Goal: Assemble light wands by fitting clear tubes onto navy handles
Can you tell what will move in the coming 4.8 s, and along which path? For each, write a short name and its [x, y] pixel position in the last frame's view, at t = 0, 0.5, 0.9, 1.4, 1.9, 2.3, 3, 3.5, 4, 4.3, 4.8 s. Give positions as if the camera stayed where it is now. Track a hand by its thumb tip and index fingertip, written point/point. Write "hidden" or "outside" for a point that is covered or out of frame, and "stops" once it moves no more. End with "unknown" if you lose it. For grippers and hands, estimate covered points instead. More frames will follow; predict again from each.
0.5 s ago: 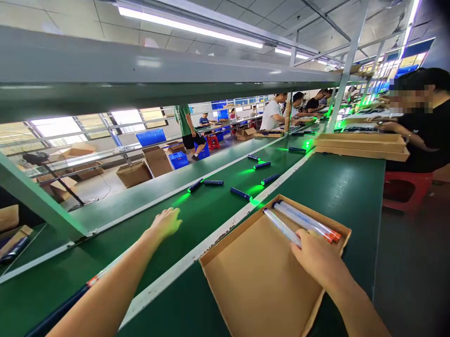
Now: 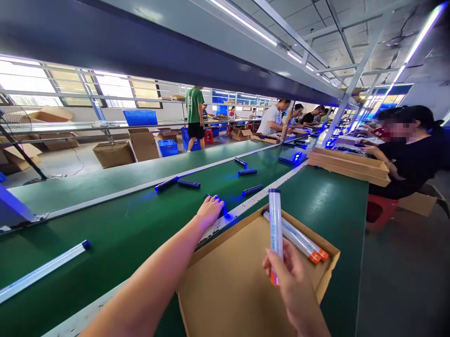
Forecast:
clear tube with orange collar: [276, 235] [249, 332] hidden hidden hidden hidden hidden hidden hidden [93, 329] [117, 246]
navy wand handle: [217, 205] hidden hidden hidden hidden hidden hidden hidden hidden hidden [6, 283]
left hand: [225, 212]/[225, 205] outside unknown
right hand: [269, 247]/[271, 239] [213, 326]/[233, 295] unknown

